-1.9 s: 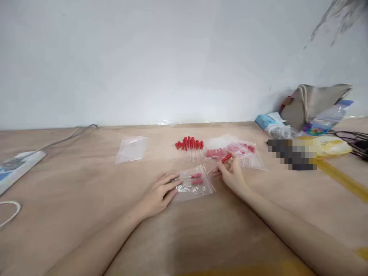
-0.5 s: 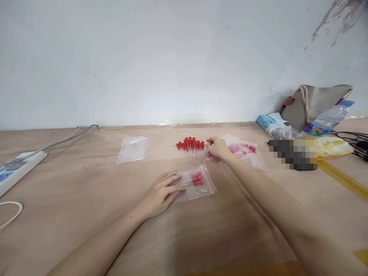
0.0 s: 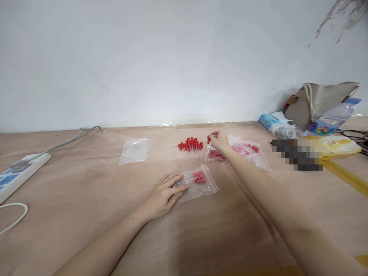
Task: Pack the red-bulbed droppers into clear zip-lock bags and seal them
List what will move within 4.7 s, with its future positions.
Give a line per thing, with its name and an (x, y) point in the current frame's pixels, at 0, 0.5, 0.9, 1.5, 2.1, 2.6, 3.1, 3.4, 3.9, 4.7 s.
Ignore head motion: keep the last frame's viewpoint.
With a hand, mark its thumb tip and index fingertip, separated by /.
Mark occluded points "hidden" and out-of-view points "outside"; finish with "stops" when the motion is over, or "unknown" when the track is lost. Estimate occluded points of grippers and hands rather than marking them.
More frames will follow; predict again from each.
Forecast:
red-bulbed dropper: (208, 148) (219, 158) (222, 166) (206, 180) (200, 184) (196, 187) hidden hidden hidden hidden
red-bulbed dropper: hidden (205, 156) (205, 156) (205, 156) (205, 156) (205, 156) (206, 153) (214, 150) (226, 171) (208, 183)
left hand: (179, 192)/(189, 187) (180, 192)/(190, 187) (180, 192)/(189, 187) (183, 195)/(188, 180) (183, 196)/(188, 181) (183, 196)/(188, 180) (181, 197)/(190, 189) (181, 197)/(190, 186) (180, 196)/(192, 190) (181, 196)/(190, 185)
right hand: (211, 135)/(211, 135) (220, 146)/(220, 146) (230, 154)/(231, 153) (216, 176)/(217, 174) (208, 185)/(208, 182) (211, 177)/(213, 178) (204, 147)/(206, 149) (216, 139)/(215, 139) (234, 160)/(236, 160) (216, 179)/(217, 178)

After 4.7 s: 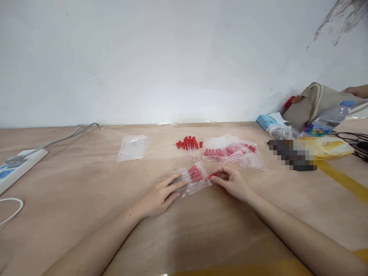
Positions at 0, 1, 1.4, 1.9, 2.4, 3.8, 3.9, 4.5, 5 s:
clear zip-lock bag: (191, 179) (191, 182) (194, 184) (206, 159) (230, 151) stops
clear zip-lock bag: (133, 149) (133, 149) (133, 149) (133, 149) (133, 149) (190, 186) (191, 186) (191, 185) (192, 182)
red-bulbed dropper: (204, 181) (196, 187) (195, 191) hidden hidden hidden hidden hidden hidden
red-bulbed dropper: (201, 152) (201, 152) (201, 152) (201, 152) (201, 152) (206, 137) (217, 152) (218, 165) (201, 177)
left hand: (177, 193)/(187, 183) (177, 192)/(186, 183) (179, 197)/(188, 185) (167, 176)/(168, 161) (143, 162)/(142, 158) (177, 199)/(187, 190) (176, 196)/(184, 186) (178, 196)/(185, 182) (179, 196)/(187, 179)
right hand: (212, 177)/(213, 177) (207, 175)/(210, 179) (202, 175)/(205, 174) (221, 147)/(227, 153) (230, 149)/(242, 150) (206, 132)/(207, 132) (219, 143)/(225, 136) (220, 161)/(225, 160) (208, 179)/(208, 176)

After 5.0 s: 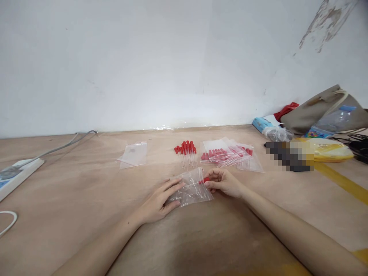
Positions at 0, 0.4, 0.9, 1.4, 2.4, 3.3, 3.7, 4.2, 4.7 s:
red-bulbed dropper: (199, 182) (196, 184) (199, 185) (195, 189) (193, 188) (194, 188) (193, 189) (193, 188) hidden
red-bulbed dropper: hidden hidden hidden hidden (198, 146) (202, 183) (195, 182) (193, 183) hidden
red-bulbed dropper: hidden hidden hidden hidden hidden hidden hidden (197, 157) (200, 148)
right hand: (207, 184)/(207, 181) (204, 186)/(203, 181) (205, 187)/(210, 180) (211, 183)/(210, 182) (198, 135)/(197, 137) (211, 183)/(212, 180) (206, 181)/(200, 184) (200, 150)/(199, 150) (199, 139)/(199, 140)

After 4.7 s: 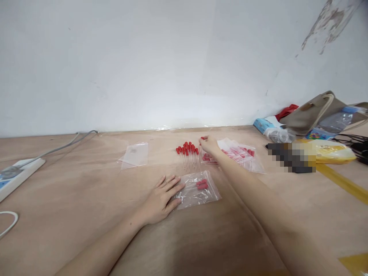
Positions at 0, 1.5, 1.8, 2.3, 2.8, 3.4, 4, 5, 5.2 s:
red-bulbed dropper: (201, 149) (199, 180) (195, 180) (193, 181) hidden hidden hidden hidden hidden
red-bulbed dropper: hidden (198, 158) (198, 158) (198, 158) (202, 148) (223, 172) (208, 188) (197, 192) (197, 192)
right hand: (201, 140)/(201, 141) (208, 180)/(204, 180) (206, 178)/(206, 180) (202, 152)/(201, 154) (204, 140)/(205, 138) (226, 169)/(229, 164) (213, 185)/(209, 188) (209, 166)/(208, 167) (197, 152)/(197, 151)

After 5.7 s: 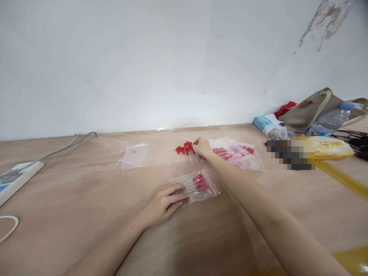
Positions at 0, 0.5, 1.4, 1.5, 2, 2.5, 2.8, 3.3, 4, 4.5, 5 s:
clear zip-lock bag: (196, 186) (196, 186) (193, 185) (193, 186) (193, 186) (192, 189) (190, 196) (178, 194) (154, 161) stops
clear zip-lock bag: (135, 156) (135, 156) (135, 156) (135, 156) (135, 156) (135, 156) (135, 156) (135, 156) (135, 156) (176, 185) (188, 199)
red-bulbed dropper: (196, 151) (230, 162) (208, 188) (206, 188) (202, 189) (198, 196) (192, 205) hidden hidden hidden hidden
left hand: (181, 202)/(190, 198) (180, 202)/(190, 196) (180, 201)/(190, 193) (180, 200)/(190, 193) (180, 201)/(190, 192) (180, 201)/(189, 191) (170, 201)/(181, 189) (187, 208)/(188, 191) (137, 158)/(134, 156) (164, 190)/(172, 176) (175, 204)/(182, 193)
right hand: (193, 146)/(194, 144) (235, 151)/(235, 148) (216, 183)/(219, 183) (216, 182)/(216, 185) (212, 183)/(213, 186) (213, 188)/(215, 190) (215, 187)/(213, 180) (215, 187)/(215, 191) (214, 188)/(214, 192) (209, 160)/(206, 162) (187, 153)/(190, 147)

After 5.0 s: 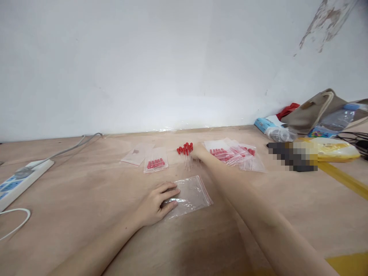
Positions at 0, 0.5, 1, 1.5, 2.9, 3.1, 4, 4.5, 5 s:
clear zip-lock bag: (187, 196) (194, 191) (194, 191) (194, 189) stops
red-bulbed dropper: (195, 156) (225, 169) (219, 169) (203, 186) (193, 188) (193, 188) (193, 187) (193, 187) (194, 190)
red-bulbed dropper: hidden hidden hidden hidden (195, 156) (200, 158) (228, 165) (221, 169) (206, 178)
left hand: (175, 202)/(182, 192) (181, 197)/(188, 187) (181, 197)/(188, 187) (182, 197)/(186, 182) (178, 196)/(188, 189) (178, 197)/(188, 189) (179, 196)/(188, 189) (179, 196)/(187, 185) (179, 196)/(186, 183)
right hand: (189, 153)/(191, 148) (224, 165)/(232, 156) (218, 166)/(227, 161) (209, 185)/(215, 180) (194, 156)/(194, 154) unknown

